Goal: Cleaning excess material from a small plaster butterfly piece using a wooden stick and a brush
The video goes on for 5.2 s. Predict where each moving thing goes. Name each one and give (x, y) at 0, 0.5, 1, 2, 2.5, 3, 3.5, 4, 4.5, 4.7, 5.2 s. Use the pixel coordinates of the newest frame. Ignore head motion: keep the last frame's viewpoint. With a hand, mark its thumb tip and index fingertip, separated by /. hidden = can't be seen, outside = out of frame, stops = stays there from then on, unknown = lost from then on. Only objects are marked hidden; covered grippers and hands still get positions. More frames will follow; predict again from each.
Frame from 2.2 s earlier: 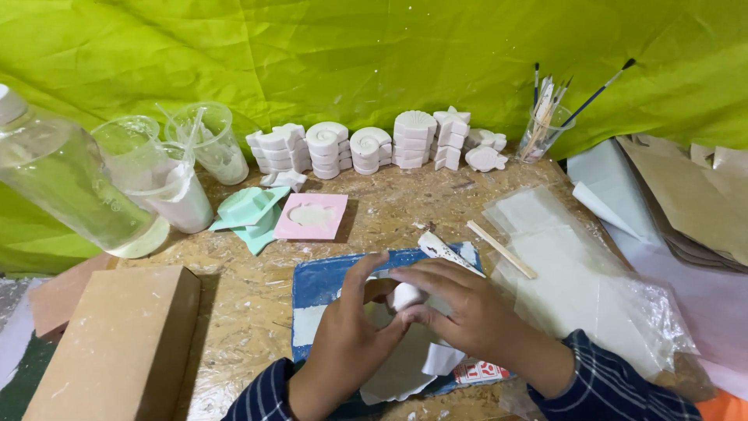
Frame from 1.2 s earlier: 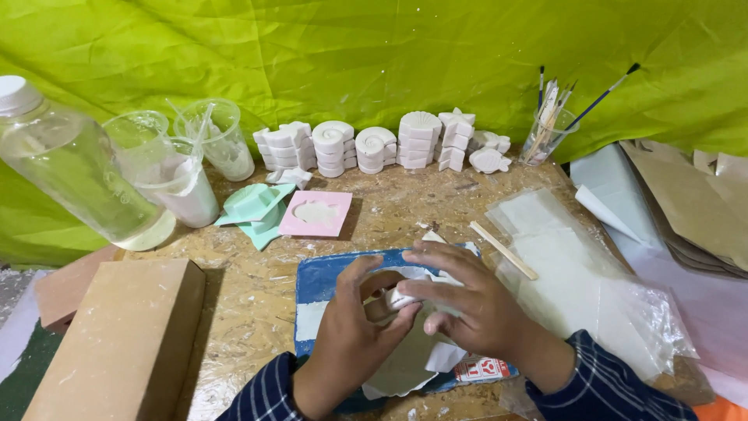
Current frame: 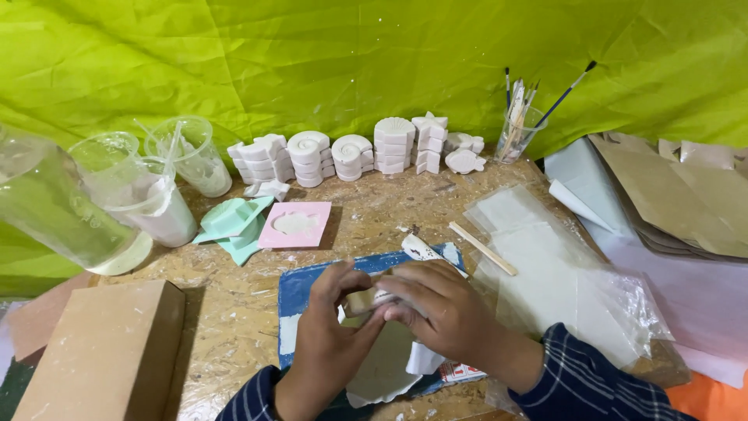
white plaster fish: (372, 301) (374, 293) (375, 294) (401, 317) (406, 326) (384, 307) (389, 308) (385, 315) (383, 304) (378, 294) (365, 277)
left hand: (387, 313)/(348, 261) (394, 311)/(356, 256) (391, 313)/(354, 260) (402, 328)/(390, 285) (415, 343)/(390, 282) (396, 322)/(361, 262) (401, 326)/(366, 263) (406, 326)/(379, 275) (393, 314)/(376, 271) (390, 310)/(358, 269) (349, 265)/(358, 259)
right hand: (387, 315)/(382, 282) (402, 301)/(388, 283) (414, 302)/(381, 274) (441, 320)/(403, 298) (458, 320)/(406, 321) (431, 327)/(403, 253) (424, 294)/(406, 252) (424, 356)/(398, 296) (383, 322)/(385, 283) (395, 300)/(385, 271) (526, 261)/(523, 234)

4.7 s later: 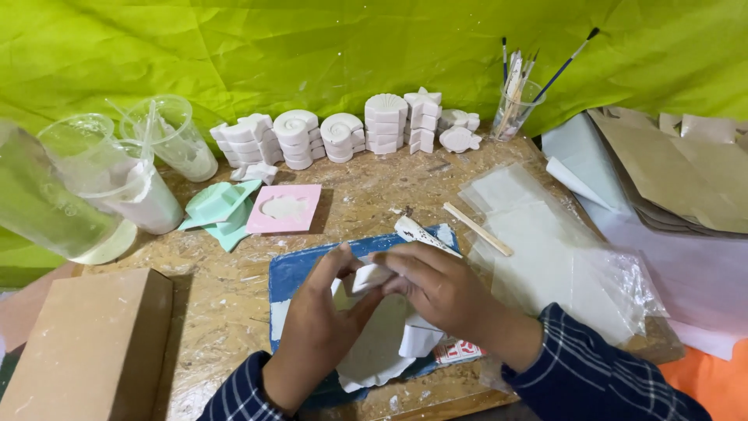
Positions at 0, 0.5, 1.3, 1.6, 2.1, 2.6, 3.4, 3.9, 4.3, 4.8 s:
white plaster fish: (367, 278) (355, 260) (367, 262) (373, 282) (345, 250) (361, 265) (413, 264) (411, 256) (398, 226) (389, 242)
clear plastic bag: hidden (562, 297) (575, 277) (505, 332) (367, 344) (372, 361) (360, 338) (378, 331) (386, 362) (366, 359)
left hand: (380, 294)/(346, 253) (338, 249)/(347, 242) (346, 259)/(360, 245) (355, 264)/(375, 266) (364, 265)/(359, 271) (378, 287)/(376, 289) (344, 267)/(326, 239) (344, 258)/(344, 251) (365, 281)/(369, 280) (364, 278)/(367, 276)
right hand: (385, 283)/(374, 254) (522, 242)/(519, 214) (643, 236)/(626, 189) (583, 274)/(544, 199) (390, 245)/(368, 203) (375, 269)/(363, 244) (423, 259)/(402, 238) (422, 251)/(404, 232) (409, 233)/(405, 202) (403, 246)/(397, 219)

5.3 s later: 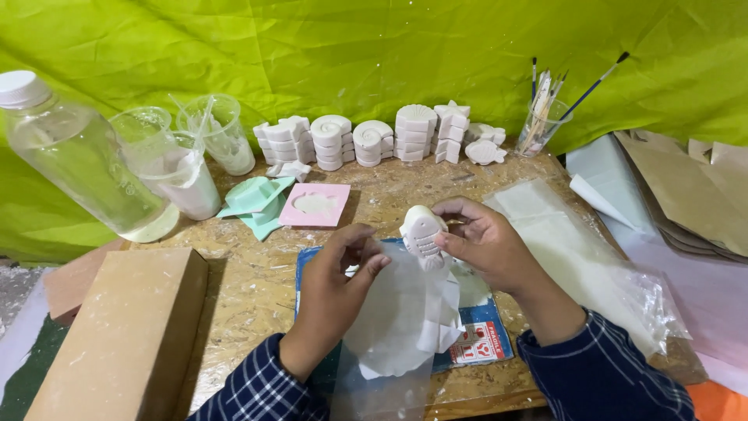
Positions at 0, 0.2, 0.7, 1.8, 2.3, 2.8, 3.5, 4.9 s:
white plaster fish: (424, 236) (419, 249) (414, 260) (403, 260) (393, 249) (400, 248) (401, 261) (404, 267)
clear plastic bag: (386, 330) (385, 330) (393, 332) (393, 330) (404, 322) (404, 317) (408, 320) (396, 313)
left hand: (382, 258)/(373, 229) (389, 262)/(376, 231) (384, 252)/(384, 243) (395, 259)/(388, 232) (379, 245)/(375, 230) (357, 237)/(371, 231) (360, 245)/(371, 247) (382, 243)/(381, 231)
right hand: (438, 239)/(432, 215) (433, 253)/(421, 227) (427, 257)/(417, 234) (426, 243)/(403, 226) (419, 237)/(408, 233) (425, 226)/(421, 238) (421, 234)/(408, 239) (424, 229)/(407, 231)

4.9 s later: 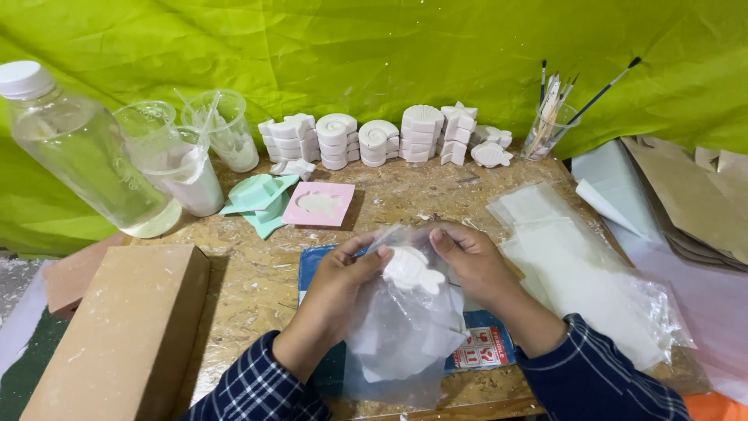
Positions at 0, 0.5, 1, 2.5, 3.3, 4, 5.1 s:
white plaster fish: (410, 270) (396, 260) (400, 297) (404, 294) (434, 297) (400, 249) (417, 282)
clear plastic bag: (401, 316) (402, 302) (405, 325) (398, 335) (438, 321) (403, 268) (409, 288)
left hand: (389, 245)/(387, 232) (375, 236)/(366, 223) (379, 240)/(390, 244) (396, 256)/(393, 258) (421, 286)/(417, 274) (364, 239)/(375, 246) (403, 267)/(412, 256)
right hand: (431, 232)/(413, 233) (403, 255)/(412, 214) (406, 287)/(397, 280) (405, 288)/(396, 275) (433, 226)/(428, 240) (418, 250)/(411, 227) (426, 244)/(411, 235)

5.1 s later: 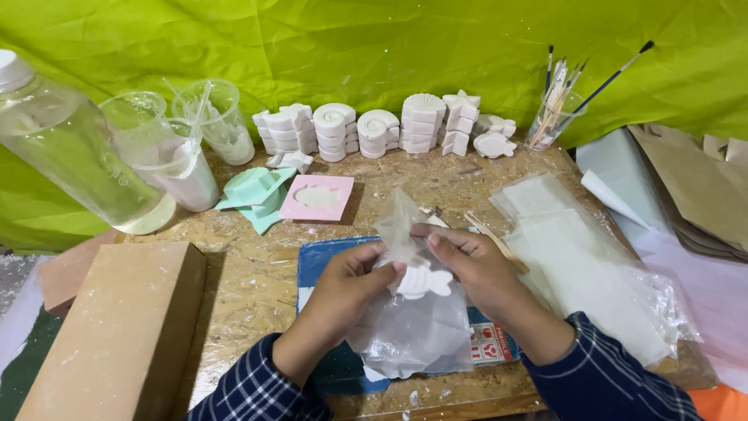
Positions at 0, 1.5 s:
clear plastic bag: (411, 287) (409, 258)

